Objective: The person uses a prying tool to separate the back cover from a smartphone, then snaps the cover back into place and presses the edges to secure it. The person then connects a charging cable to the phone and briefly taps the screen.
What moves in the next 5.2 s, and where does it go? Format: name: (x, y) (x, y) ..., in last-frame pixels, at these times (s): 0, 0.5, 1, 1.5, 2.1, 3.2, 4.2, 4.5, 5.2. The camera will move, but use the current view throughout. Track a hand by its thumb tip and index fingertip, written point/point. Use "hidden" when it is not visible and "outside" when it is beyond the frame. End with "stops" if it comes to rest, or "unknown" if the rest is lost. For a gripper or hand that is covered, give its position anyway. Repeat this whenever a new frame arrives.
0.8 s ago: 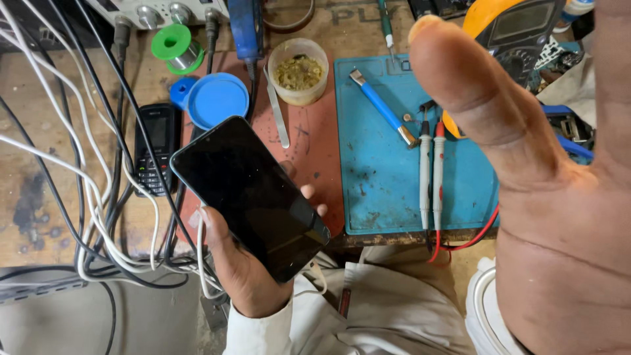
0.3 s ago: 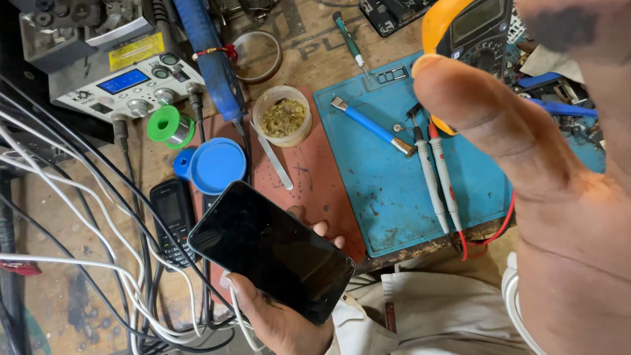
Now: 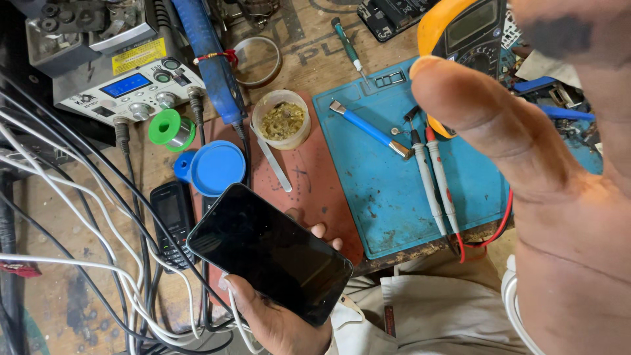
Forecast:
black smartphone: (269, 254) (264, 242) (269, 240) (259, 238) (252, 239) (274, 246) (262, 260) (267, 257) (271, 254)
left hand: (228, 283)/(255, 223) (227, 277)/(266, 215) (231, 272)/(272, 215) (238, 264)/(259, 217) (236, 271)/(253, 212) (234, 276)/(278, 216) (224, 295)/(264, 228) (226, 294)/(272, 224) (232, 288)/(273, 221)
right hand: (439, 105)/(462, 29) (461, 106)/(462, 29) (525, 346)/(432, 167) (297, 350)/(265, 225) (255, 323)/(233, 192) (334, 328)/(332, 201) (373, 335)/(376, 288) (376, 345)/(378, 311) (373, 333)/(366, 302)

